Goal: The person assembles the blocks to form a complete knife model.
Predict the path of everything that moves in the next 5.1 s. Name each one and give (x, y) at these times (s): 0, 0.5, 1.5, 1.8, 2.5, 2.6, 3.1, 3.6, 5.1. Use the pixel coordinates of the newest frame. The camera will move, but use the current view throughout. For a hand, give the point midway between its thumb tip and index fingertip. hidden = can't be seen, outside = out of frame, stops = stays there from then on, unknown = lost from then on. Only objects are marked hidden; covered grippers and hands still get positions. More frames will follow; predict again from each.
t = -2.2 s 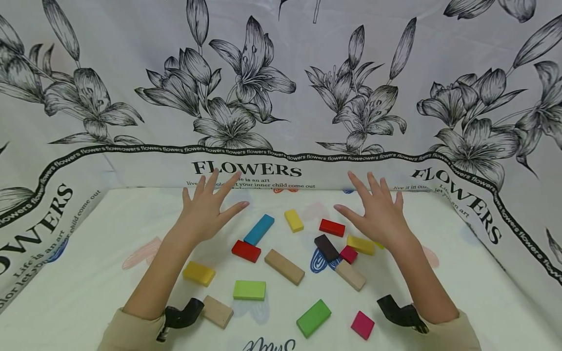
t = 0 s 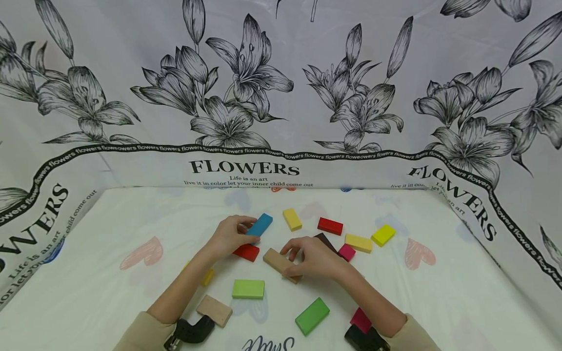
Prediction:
long blue block: (258, 228) (256, 229) (248, 235) (245, 240) stops
long natural wood block: (282, 264) (282, 264) (282, 262) (283, 259) (284, 258) (284, 258) (285, 250) (285, 245) (283, 242)
left hand: (250, 231) (246, 231) (238, 237) (234, 242) stops
right hand: (277, 266) (277, 266) (278, 266) (279, 263) (283, 262) (283, 261) (282, 254) (282, 248) (285, 245)

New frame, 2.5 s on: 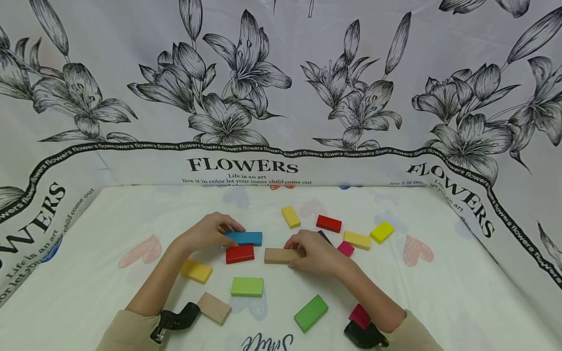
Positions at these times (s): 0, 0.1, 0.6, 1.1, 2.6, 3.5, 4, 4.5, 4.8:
long natural wood block: (283, 255) (283, 255) (284, 248) (283, 243) (282, 240) stops
right hand: (282, 260) (282, 259) (281, 252) (281, 246) (284, 242) (282, 241) (282, 241) (284, 238) (289, 232)

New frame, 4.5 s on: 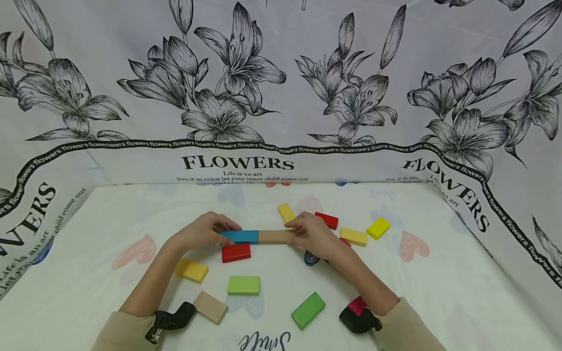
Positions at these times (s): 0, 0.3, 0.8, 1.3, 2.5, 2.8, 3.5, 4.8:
light green block: (243, 285) (243, 285) (243, 285) (243, 285) (244, 285) (255, 283) (270, 273) (308, 245)
right hand: (280, 236) (285, 230) (285, 224) (259, 248) (240, 289) (250, 286) (261, 278) (302, 247)

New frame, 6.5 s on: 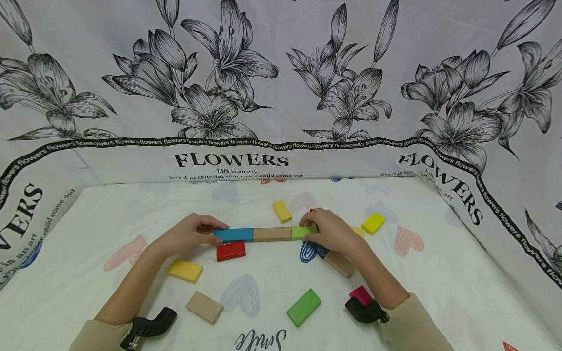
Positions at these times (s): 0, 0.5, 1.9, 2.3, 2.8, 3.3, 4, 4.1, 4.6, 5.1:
dark brown block: (321, 251) (321, 251) (332, 233) (336, 235) (336, 234) (335, 231) (329, 231) stops
yellow block: (358, 232) (358, 232) (358, 232) (363, 241) (367, 244) stops
small magenta block: (340, 244) (340, 244) (340, 244) (348, 247) stops
right hand: (297, 235) (297, 235) (323, 237) (329, 239) (331, 238) (329, 235) (321, 235) (321, 235) (321, 234) (324, 230)

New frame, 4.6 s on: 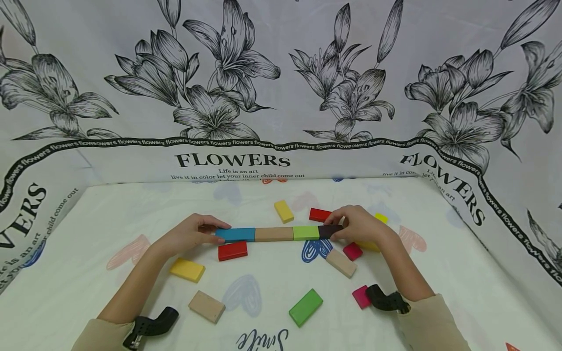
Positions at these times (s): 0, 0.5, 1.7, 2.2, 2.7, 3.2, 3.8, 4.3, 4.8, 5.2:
yellow block: (369, 245) (369, 245) (367, 240) (365, 231) (357, 230) stops
right hand: (323, 234) (326, 230) (359, 245) (357, 233) (348, 231) (346, 233) (341, 232) (336, 233) stops

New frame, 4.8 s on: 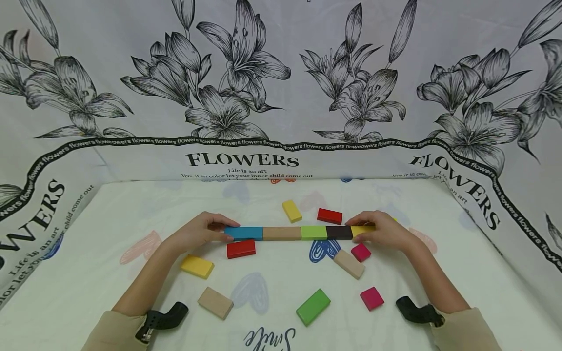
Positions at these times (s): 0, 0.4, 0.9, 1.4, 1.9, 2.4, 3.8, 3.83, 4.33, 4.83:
yellow block: (197, 266) (197, 266) (197, 266) (197, 266) (197, 266) (196, 266) (253, 237) (255, 236) (282, 240) (291, 250)
left hand: (229, 235) (230, 235) (229, 234) (217, 230) (196, 254) (192, 269) (247, 239) (250, 239) (277, 242) (288, 251)

